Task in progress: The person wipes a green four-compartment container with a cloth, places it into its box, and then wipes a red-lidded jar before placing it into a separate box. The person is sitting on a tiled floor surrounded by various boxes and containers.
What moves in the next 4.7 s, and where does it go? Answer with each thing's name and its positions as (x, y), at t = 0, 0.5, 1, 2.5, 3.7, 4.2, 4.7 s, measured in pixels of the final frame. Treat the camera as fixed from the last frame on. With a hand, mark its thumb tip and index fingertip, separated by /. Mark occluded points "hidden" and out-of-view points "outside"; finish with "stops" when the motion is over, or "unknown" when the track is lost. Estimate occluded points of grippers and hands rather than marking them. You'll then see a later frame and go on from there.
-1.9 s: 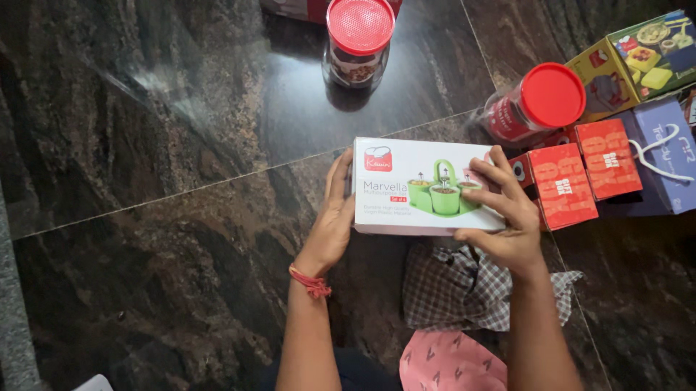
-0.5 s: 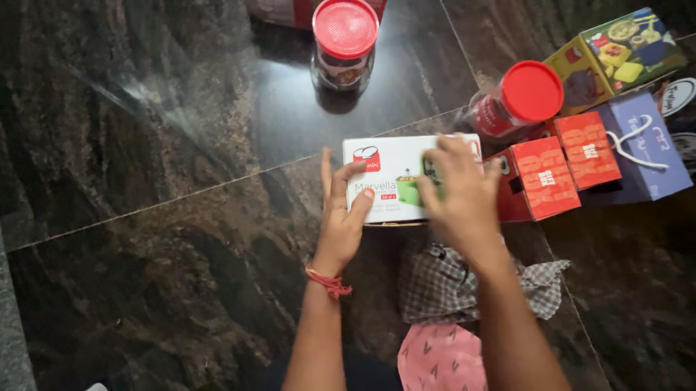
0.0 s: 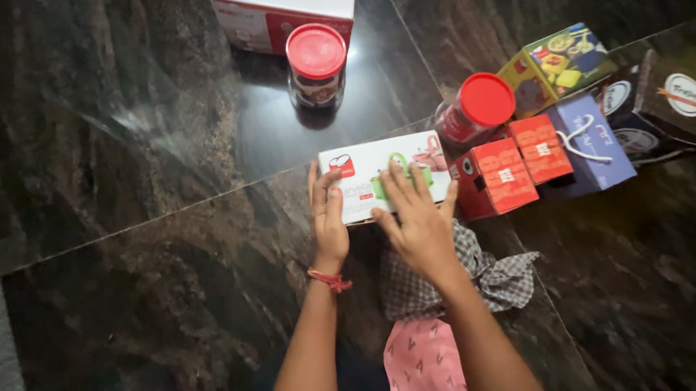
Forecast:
white and black Marvella box: (386, 177) (398, 187) (394, 191) (399, 193) (397, 191) (398, 191) (392, 189)
left hand: (334, 192)/(341, 175) (367, 212)/(351, 194) (361, 214)/(334, 182) stops
right hand: (374, 212)/(386, 172) (400, 190)/(451, 142) (403, 185)/(446, 140) (435, 164)/(436, 161) (450, 160)/(438, 162) (445, 159)/(447, 168) (420, 176)/(440, 164)

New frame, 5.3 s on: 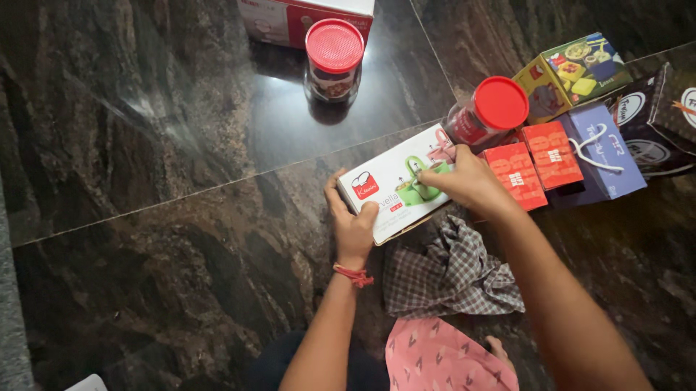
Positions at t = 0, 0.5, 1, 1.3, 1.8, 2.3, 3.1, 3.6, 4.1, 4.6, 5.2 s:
white and black Marvella box: (403, 184) (404, 182) (406, 187) (405, 185) (405, 184) (414, 175) (415, 187) (408, 183) (417, 186) (418, 183) (414, 178)
grey checkered cloth: (448, 274) (448, 274) (448, 274) (448, 274) (448, 274) (447, 270) (428, 191) (403, 198) (447, 163) (449, 158) (421, 172)
left hand: (371, 204)/(345, 171) (371, 204)/(345, 171) (372, 205)/(347, 172) (371, 204)/(346, 172) (371, 203)/(348, 170) (379, 199)/(352, 167) (378, 206)/(355, 172) (365, 206)/(347, 170) (392, 212)/(379, 173) (416, 246)/(379, 174) (397, 226)/(356, 170)
right hand: (422, 176)/(449, 157) (415, 177)/(453, 146) (410, 182)/(463, 142) (403, 183)/(464, 137) (430, 176)/(468, 142) (451, 279)/(456, 246) (391, 203)/(398, 168) (373, 224)/(382, 178) (434, 160)/(456, 126) (443, 167)/(461, 139) (388, 196)/(395, 155)

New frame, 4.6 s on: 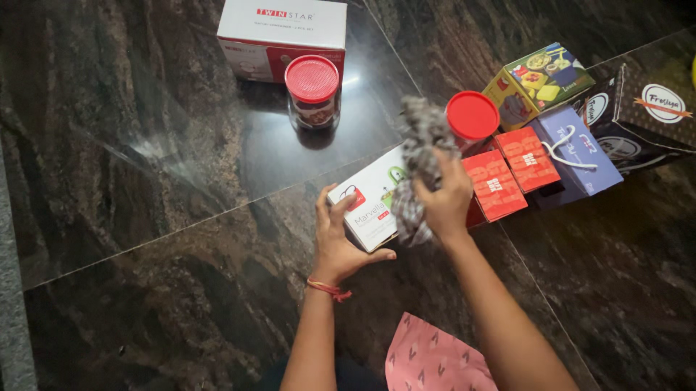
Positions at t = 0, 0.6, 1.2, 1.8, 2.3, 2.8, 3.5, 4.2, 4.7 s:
white and black Marvella box: (389, 195) (388, 191) (359, 174) (350, 178) (384, 185) (366, 186) (380, 168) (386, 179) (383, 182)
grey checkered cloth: (421, 168) (394, 184) (419, 170) (404, 214) (445, 180) (455, 221) (438, 164) (412, 204) (390, 165)
left hand: (395, 256)/(351, 191) (378, 238)/(332, 189) (372, 219)/(322, 188) (363, 216)/(312, 189) (361, 232)/(334, 190) (355, 212)/(297, 181) (364, 220)/(363, 198) (361, 219)/(346, 187) (363, 224)/(349, 192)
right hand: (415, 178)/(429, 150) (363, 210)/(366, 172) (405, 177)/(428, 162) (397, 216)/(410, 200) (445, 183)/(454, 157) (461, 230)/(470, 206) (429, 172)/(440, 147) (400, 224)/(415, 207) (385, 159)/(396, 127)

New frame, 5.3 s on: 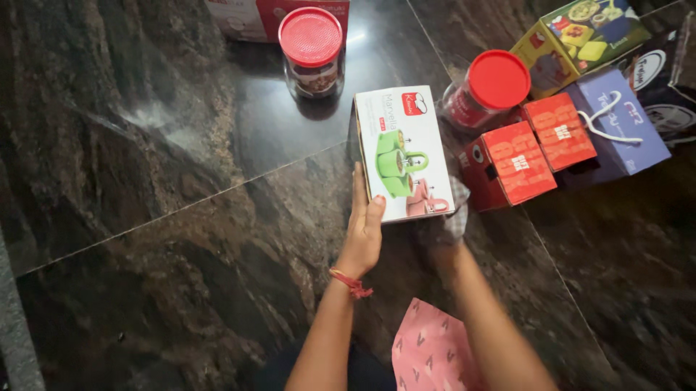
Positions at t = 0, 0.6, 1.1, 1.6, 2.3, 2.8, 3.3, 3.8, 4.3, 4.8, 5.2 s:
white and black Marvella box: (402, 155) (397, 158) (396, 166) (399, 163) (426, 13) outside outside stops
grey checkered cloth: (448, 215) (440, 207) (460, 257) (462, 266) stops
clear jar with red lid and white label: (313, 54) (313, 54) (313, 54) (313, 54) (313, 54) (313, 54) (313, 54) (313, 55) (427, 77) (428, 67) (428, 67)
white and red Twinstar box: (274, 17) (274, 17) (274, 17) (274, 17) (274, 17) (274, 17) (274, 17) (274, 17) (274, 17) outside (253, 8)
left hand: (377, 198)/(356, 166) (397, 211)/(360, 183) (398, 218)/(364, 192) (405, 214)/(369, 189) (348, 195)/(360, 183) (328, 195)/(347, 185) (277, 213)/(287, 189) (279, 208)/(294, 186) (284, 204)/(304, 184) (284, 205)/(305, 184) (272, 202)/(294, 180)
right hand: (434, 185)/(425, 173) (399, 233)/(426, 212) (454, 251)/(487, 212) (399, 234)/(464, 183) (404, 68)/(474, 9) (485, 38)/outside (462, 35)/outside (283, 74)/(282, 16) (367, 100)/(371, 53) (283, 9)/outside (311, 36)/outside

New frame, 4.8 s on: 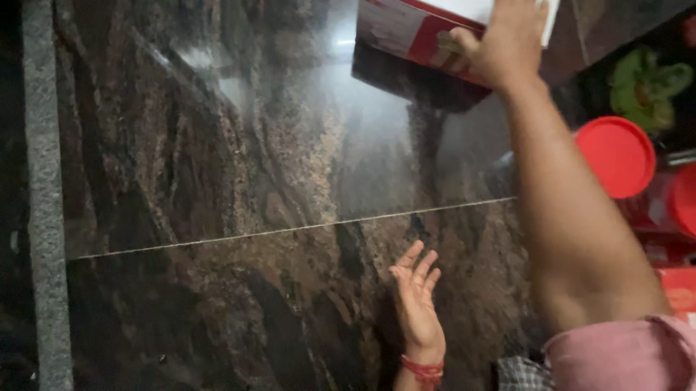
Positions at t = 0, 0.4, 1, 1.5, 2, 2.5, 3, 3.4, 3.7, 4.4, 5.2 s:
white and red Twinstar box: (451, 30) (449, 42) (456, 104) (430, 59) (435, 140) (487, 248) (500, 259) (523, 281) (502, 262) (473, 258) (484, 255)
left hand: (391, 270)/(414, 246) (381, 265)/(407, 240) (337, 290)/(349, 255) (342, 274)/(352, 242) (335, 266)/(332, 245) (413, 273)/(385, 249) (407, 266)/(402, 276) (432, 288)/(413, 239) (473, 309)/(404, 241) (378, 280)/(362, 241) (396, 264)/(378, 244)
right hand: (460, 39)/outside (474, 74)/(489, 15) (471, 166)/(496, 134) (427, 116)/(451, 25) (448, 204)/(446, 144) (495, 300)/(544, 250) (594, 296)/(599, 274) (678, 287)/outside (549, 205)/(637, 145) (495, 224)/(518, 198) (540, 296)/(596, 273)

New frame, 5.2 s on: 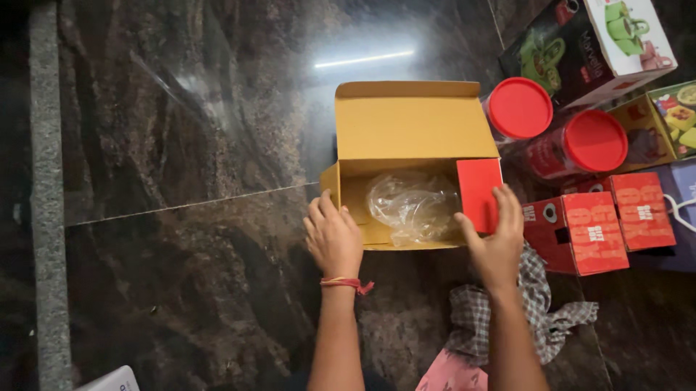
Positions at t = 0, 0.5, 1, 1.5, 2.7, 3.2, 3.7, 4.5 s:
grey checkered cloth: (506, 313) (506, 313) (506, 313) (506, 313) (506, 313) (506, 313) (506, 313) (537, 242)
clear jar with red lid and white label: (511, 112) (511, 112) (511, 112) (511, 112) (510, 109) (580, 112) (499, 250) (437, 205)
white and red Twinstar box: (413, 190) (422, 188) (418, 186) (417, 184) (392, 168) (400, 170) stops
left hand: (344, 209)/(327, 193) (345, 208)/(329, 192) (343, 206)/(335, 191) (349, 202)/(328, 191) (461, 241)/(460, 222) (466, 246)/(461, 212) (501, 311)/(482, 212) (458, 248)/(400, 188)
right hand: (458, 215)/(494, 187) (538, 204)/(550, 199) (504, 198)/(501, 194) (500, 197)/(511, 188) (509, 141)/(520, 133) (581, 167)/(596, 165) (533, 298)/(545, 286) (559, 286)/(578, 278)

